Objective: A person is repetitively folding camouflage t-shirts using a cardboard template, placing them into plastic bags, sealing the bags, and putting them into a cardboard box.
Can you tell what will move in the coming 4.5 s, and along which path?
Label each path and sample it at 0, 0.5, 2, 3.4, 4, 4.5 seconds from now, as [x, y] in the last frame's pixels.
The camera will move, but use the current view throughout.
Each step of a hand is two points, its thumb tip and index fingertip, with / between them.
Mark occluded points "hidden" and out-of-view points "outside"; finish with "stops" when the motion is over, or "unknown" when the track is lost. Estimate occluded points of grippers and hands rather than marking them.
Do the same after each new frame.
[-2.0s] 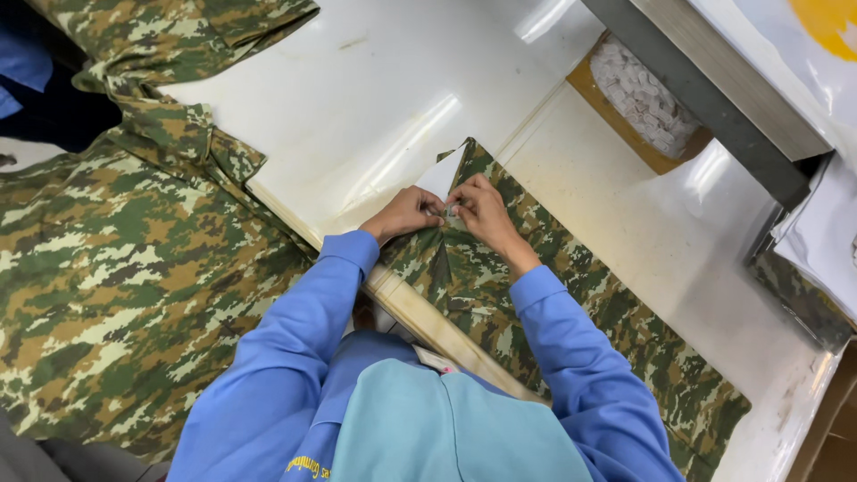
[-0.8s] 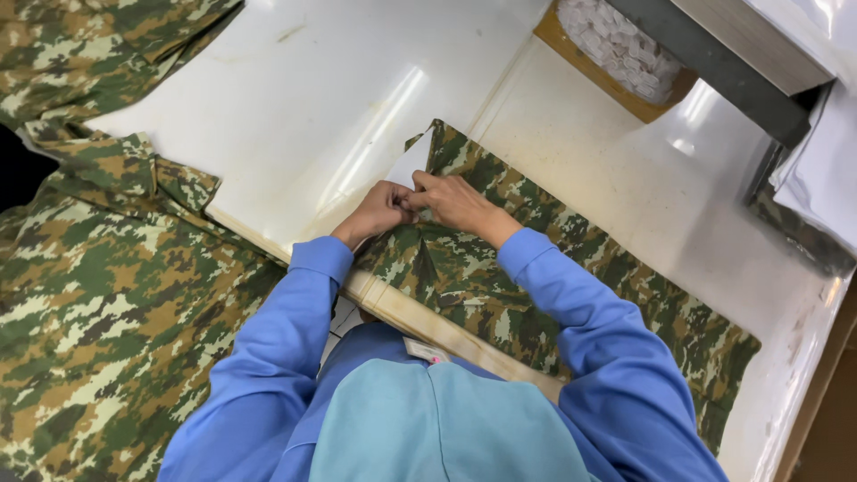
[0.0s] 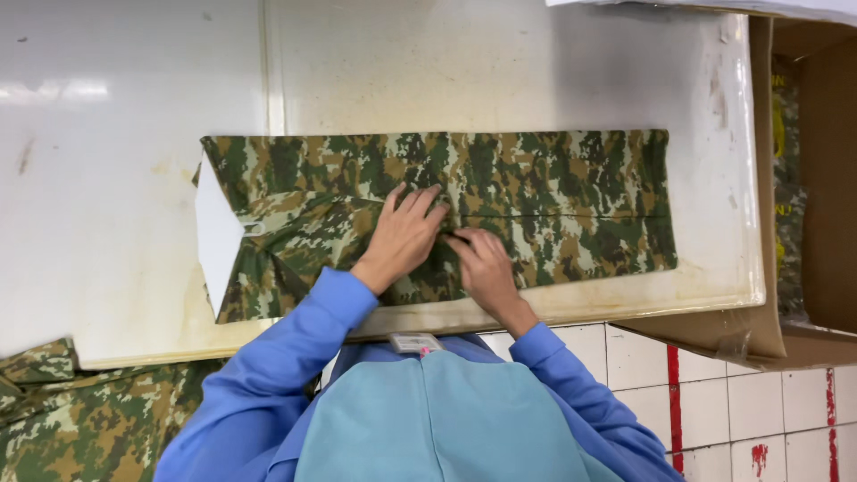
camouflage t-shirt with cardboard insert: [449, 214] [460, 215] [447, 224] [350, 235] [342, 209] [324, 211]
left hand: [437, 234]/[445, 216] [458, 234]/[459, 226] [463, 264]/[467, 228] [304, 219]/[301, 213] [266, 134]/[274, 151] [280, 133]/[276, 144]
right hand: [465, 258]/[450, 246] [454, 267]/[455, 237] [699, 207]/[679, 205] [415, 190]/[427, 203] [410, 100]/[412, 114] [295, 126]/[281, 107]

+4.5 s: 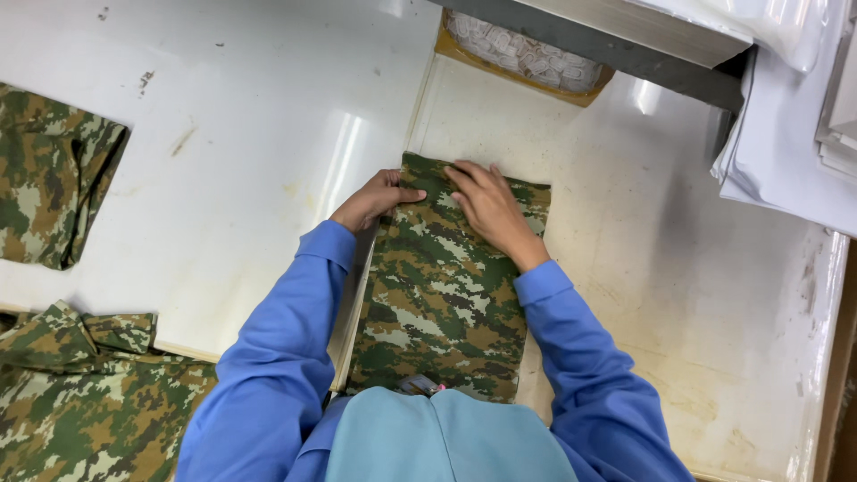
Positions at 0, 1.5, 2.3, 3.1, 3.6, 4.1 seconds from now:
camouflage t-shirt with cardboard insert: [449, 281] [472, 291] [457, 296] [452, 296] [603, 242] [461, 280]
left hand: [435, 200]/[423, 203] [531, 195]/[527, 198] [453, 220]/[457, 199] [404, 198]/[399, 186] [383, 222]/[391, 203] [360, 384]/[357, 389]
right hand: [456, 202]/[447, 180] [547, 211]/[570, 200] [542, 224]/[536, 214] [536, 225]/[546, 217] [804, 285]/outside [513, 410]/[518, 416]

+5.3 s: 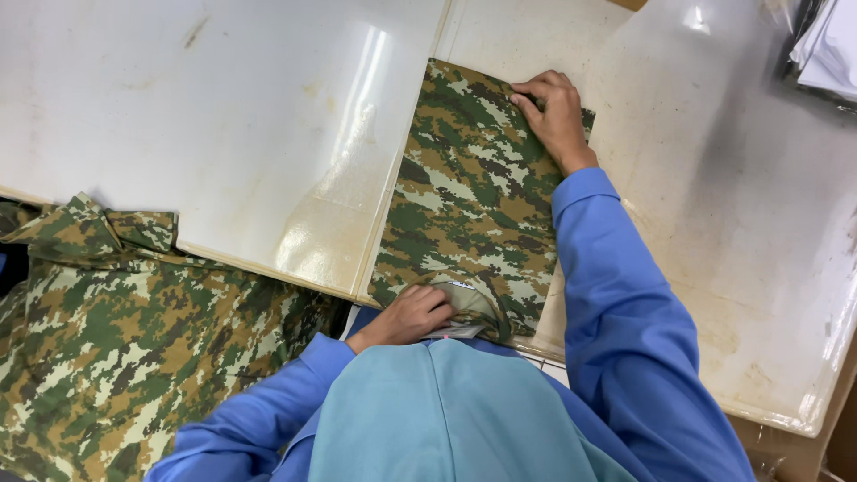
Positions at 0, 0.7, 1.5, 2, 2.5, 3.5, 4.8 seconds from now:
camouflage t-shirt with cardboard insert: [479, 198] [474, 199] [464, 208] [471, 203] [479, 200] [480, 205] [476, 207]
left hand: [454, 324]/[446, 320] [452, 325]/[448, 325] [450, 335]/[461, 330] [440, 321]/[473, 324] [461, 337]/[485, 332] [437, 347]/[467, 344] [458, 336]/[491, 334]
right hand: [512, 105]/[515, 94] [524, 80]/[519, 87] [443, 83]/[447, 84] [506, 75]/[500, 70] [587, 105]/[580, 111] [641, 124]/[624, 122] [568, 133]/[588, 97]

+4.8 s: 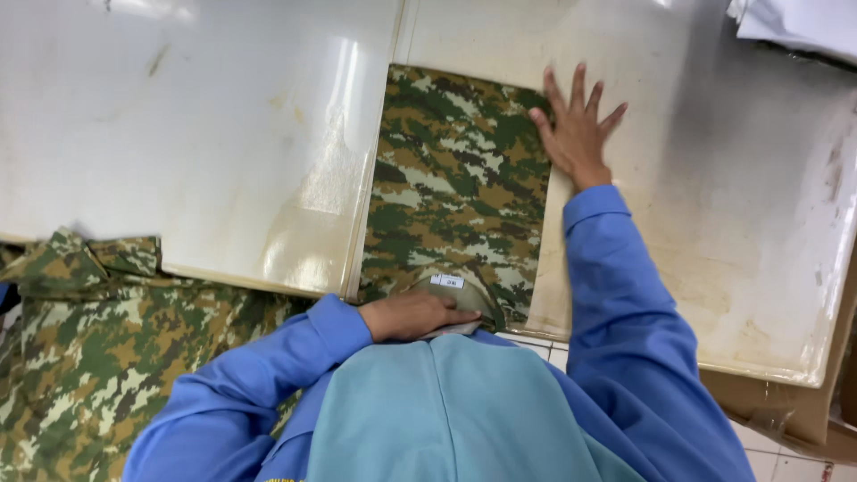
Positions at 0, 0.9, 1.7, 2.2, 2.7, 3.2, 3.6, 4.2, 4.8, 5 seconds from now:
clear plastic bag with yellow emblem: hidden hidden hidden outside [525, 128] [456, 68] [443, 170] [446, 235] [558, 277] [587, 244]
left hand: [451, 327]/[484, 322] [427, 314]/[444, 306] [400, 316]/[422, 293] outside outside [378, 19]/outside [482, 112]/[464, 88] [466, 177]/[457, 166] [550, 221]/[580, 193] [590, 192]/[601, 188]
right hand: [534, 115]/[551, 77] outside unknown

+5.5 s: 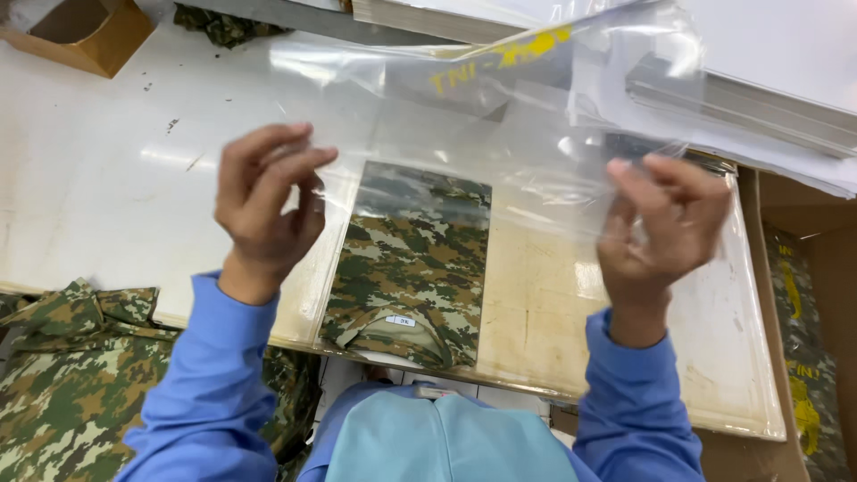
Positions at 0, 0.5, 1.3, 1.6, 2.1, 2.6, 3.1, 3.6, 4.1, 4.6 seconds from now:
clear plastic bag with yellow emblem: [489, 114] [426, 194] [425, 165] [451, 77] [402, 176] [441, 149] [422, 229] [424, 232] [431, 213] [436, 226]
left hand: [300, 165]/[335, 156] [351, 281]/[360, 270] [354, 179]/[364, 169] [327, 107]/[345, 98] [405, 238]/[410, 205] [411, 265]/[432, 252] [385, 331]/[381, 323] [387, 311]/[376, 319] [343, 294]/[345, 292] [350, 314]/[372, 296]
right hand: [615, 177]/[601, 173] [495, 293]/[485, 277] [508, 189]/[502, 174] [541, 156]/[543, 132] [412, 267]/[429, 216] [521, 270]/[541, 262] [494, 335]/[493, 320] [469, 322]/[458, 319] [487, 312]/[483, 307] [514, 295]/[511, 295]

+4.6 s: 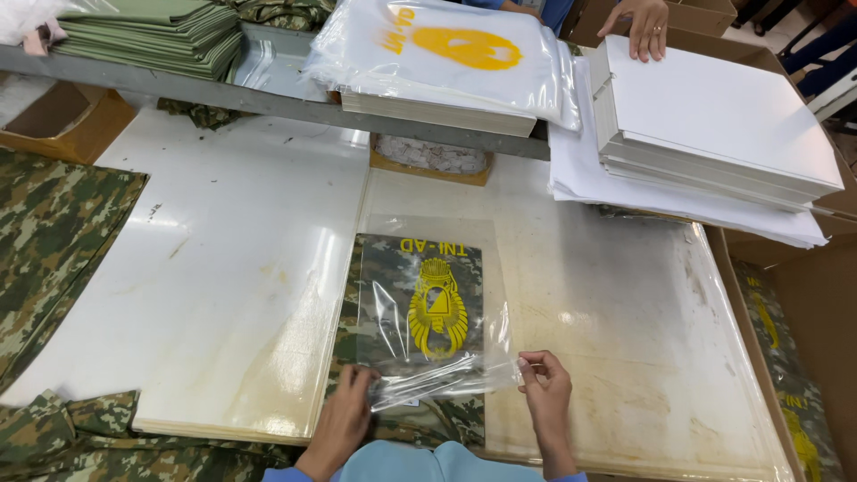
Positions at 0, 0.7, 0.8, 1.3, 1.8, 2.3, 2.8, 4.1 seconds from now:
camouflage t-shirt with cardboard insert: [412, 341] [412, 341] [412, 341] [412, 341] [412, 341] [374, 332] [396, 334] [407, 339]
clear plastic bag with yellow emblem: [435, 305] [451, 178] [439, 167] [438, 185] [440, 199] [401, 186] [408, 192] [417, 190]
left hand: [354, 404]/[375, 383] [354, 193]/[361, 196] [370, 205]/[367, 195] [401, 217]/[397, 184] [390, 245]/[409, 204] [318, 256]/[287, 235] [342, 267]/[344, 260] [350, 262]/[356, 259]
right hand: [519, 369]/[516, 369] [562, 216]/[555, 218] [525, 240]/[521, 228] [495, 246]/[486, 228] [486, 293]/[482, 265] [461, 287]/[457, 279] [380, 264]/[379, 259] [471, 275]/[457, 265]

